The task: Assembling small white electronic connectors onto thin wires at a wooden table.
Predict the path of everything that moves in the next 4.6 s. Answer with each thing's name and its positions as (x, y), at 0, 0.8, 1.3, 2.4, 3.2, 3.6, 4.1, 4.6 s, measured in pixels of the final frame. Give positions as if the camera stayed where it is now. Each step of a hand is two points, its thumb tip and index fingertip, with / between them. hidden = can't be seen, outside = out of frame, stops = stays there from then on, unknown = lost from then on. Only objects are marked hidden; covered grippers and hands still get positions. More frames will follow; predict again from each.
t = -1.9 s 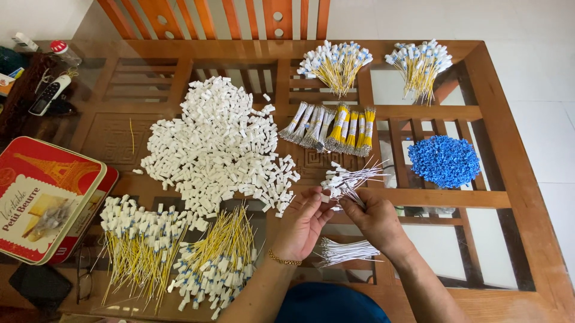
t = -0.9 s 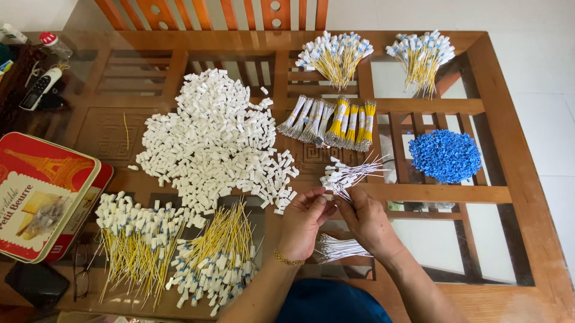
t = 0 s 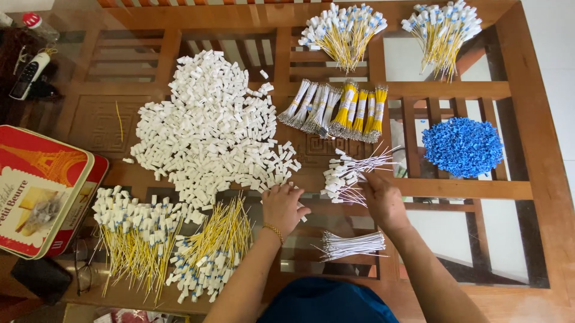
small white connector: hidden (331, 193) (330, 200) hidden (329, 203) (330, 203) (334, 205) (337, 207)
left hand: (309, 210)/(301, 192) (329, 202)/(331, 191) (330, 206)/(334, 203) (329, 203)/(331, 206) (323, 207)/(329, 195) (321, 206)/(325, 196) (325, 207)/(329, 201) (331, 208)/(332, 204)
right hand: (362, 187)/(359, 177) (336, 210)/(339, 212) (335, 212)/(338, 220) (353, 200)/(349, 208) (344, 213)/(346, 214) (345, 212)/(346, 214) (339, 210)/(343, 215) (344, 211)/(345, 218)

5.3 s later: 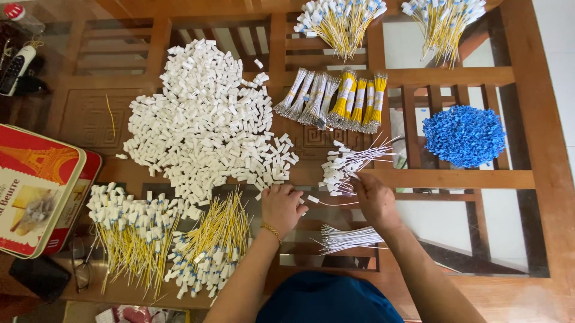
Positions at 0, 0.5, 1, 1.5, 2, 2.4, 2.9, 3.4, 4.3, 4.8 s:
small bunch of thin white wires: (353, 205) (356, 206) (348, 207) (351, 207) (348, 208) (346, 206) (339, 207) (342, 207) (349, 207) (349, 208)
left hand: (305, 208)/(301, 194) (315, 199)/(317, 192) (324, 214)/(330, 210) (306, 195)/(316, 189) (306, 199)/(317, 193) (312, 197)/(317, 193) (316, 199)/(318, 197) (300, 220)/(300, 204) (329, 209)/(330, 204) (327, 208)/(328, 206)
right hand: (353, 182)/(353, 180) (342, 208)/(346, 225) (342, 216)/(336, 212) (341, 217)/(342, 208) (340, 217)/(345, 209) (335, 215)/(337, 212) (336, 215)/(337, 208) (352, 197)/(351, 192) (336, 217)/(338, 215) (336, 214)/(338, 220)

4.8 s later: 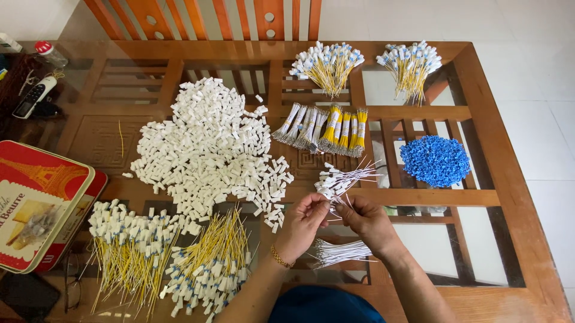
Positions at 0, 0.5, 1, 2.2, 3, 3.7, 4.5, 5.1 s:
left hand: (327, 204)/(328, 203) (321, 205)/(325, 194) (323, 209)/(327, 199) (325, 207)/(326, 202) (292, 219)/(289, 209) (327, 196)/(329, 187) (316, 193)/(319, 185) (321, 197)/(325, 183)
right hand: (336, 208)/(338, 214) (338, 209)/(339, 212) (343, 212)/(344, 209) (337, 212)/(338, 210) (339, 207)/(337, 203) (334, 204)/(335, 200) (340, 206)/(342, 204) (342, 207)/(344, 205)

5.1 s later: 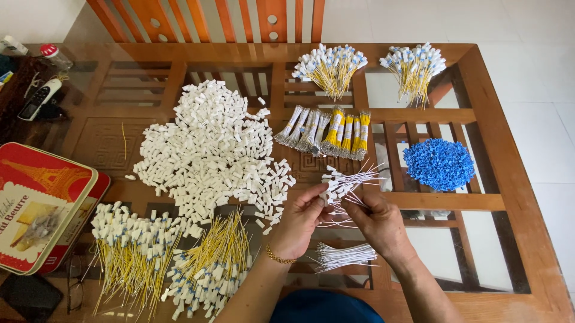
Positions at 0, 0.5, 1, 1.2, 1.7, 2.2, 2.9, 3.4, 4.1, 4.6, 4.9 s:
small bunch of thin white wires: (356, 201) (351, 205) (350, 207) (347, 208) (341, 204) hidden hidden hidden (347, 207) stops
left hand: (323, 200)/(327, 186) (327, 209)/(330, 200) (320, 201)/(324, 197) (323, 204)/(326, 199) (322, 203)/(324, 199) (292, 223)/(288, 211) (311, 209)/(307, 205) (328, 211)/(329, 208) (317, 197)/(319, 196) (314, 197)/(315, 203) (321, 199)/(317, 205)
right hand: (344, 209)/(346, 207) (344, 212)/(346, 207) (341, 214)/(341, 209) (338, 214)/(340, 209) (334, 210)/(335, 206) (341, 201)/(339, 196) (340, 212)/(340, 208) (332, 219)/(336, 215) stops

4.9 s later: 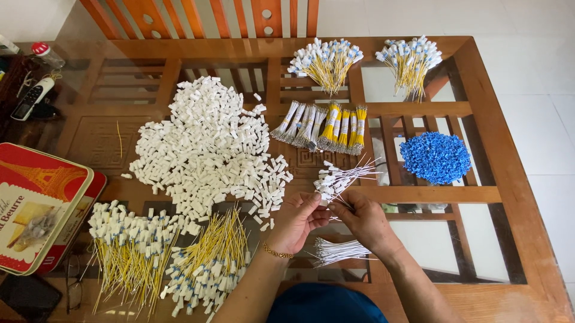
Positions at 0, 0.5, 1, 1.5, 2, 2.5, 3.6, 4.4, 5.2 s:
small white connector: hidden hidden hidden hidden hidden (308, 190) (326, 201) hidden hidden
left hand: (318, 194)/(315, 200) (319, 201)/(317, 208) (289, 209)/(283, 202) (279, 212)/(278, 204) (296, 209)/(282, 203) (307, 196)/(308, 191) (321, 202)/(323, 196) (307, 202)/(305, 196) (281, 226)/(276, 222)
right hand: (331, 209)/(335, 208) (330, 214)/(330, 215) (330, 208)/(332, 210) (344, 201)/(340, 195) (336, 207)/(335, 204) (333, 205)/(333, 201) (334, 204)/(333, 209) (333, 204)/(331, 206) (337, 208)/(334, 203)

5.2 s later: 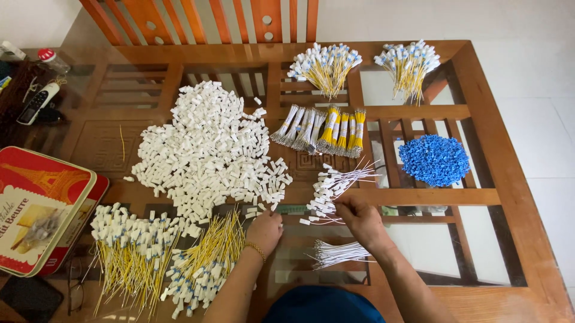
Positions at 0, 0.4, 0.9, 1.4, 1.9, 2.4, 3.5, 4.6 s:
small white connector: hidden (312, 193) (315, 197) (322, 202) (323, 207) hidden hidden hidden
small white connector: hidden hidden hidden hidden hidden hidden (297, 210) (322, 203)
left hand: (281, 228)/(277, 224) (307, 192)/(309, 188) (310, 195)/(311, 192) (315, 198)/(314, 197) (316, 204)/(315, 206) (310, 204)/(301, 202) (299, 215)/(300, 208) (315, 205)/(316, 193)
right hand: (336, 210)/(334, 205) (334, 211)/(333, 208) (333, 210)/(333, 207) (330, 211)/(331, 207) (328, 213)/(329, 211) (324, 213)/(324, 210) (334, 232)/(328, 229) (335, 212)/(334, 211)

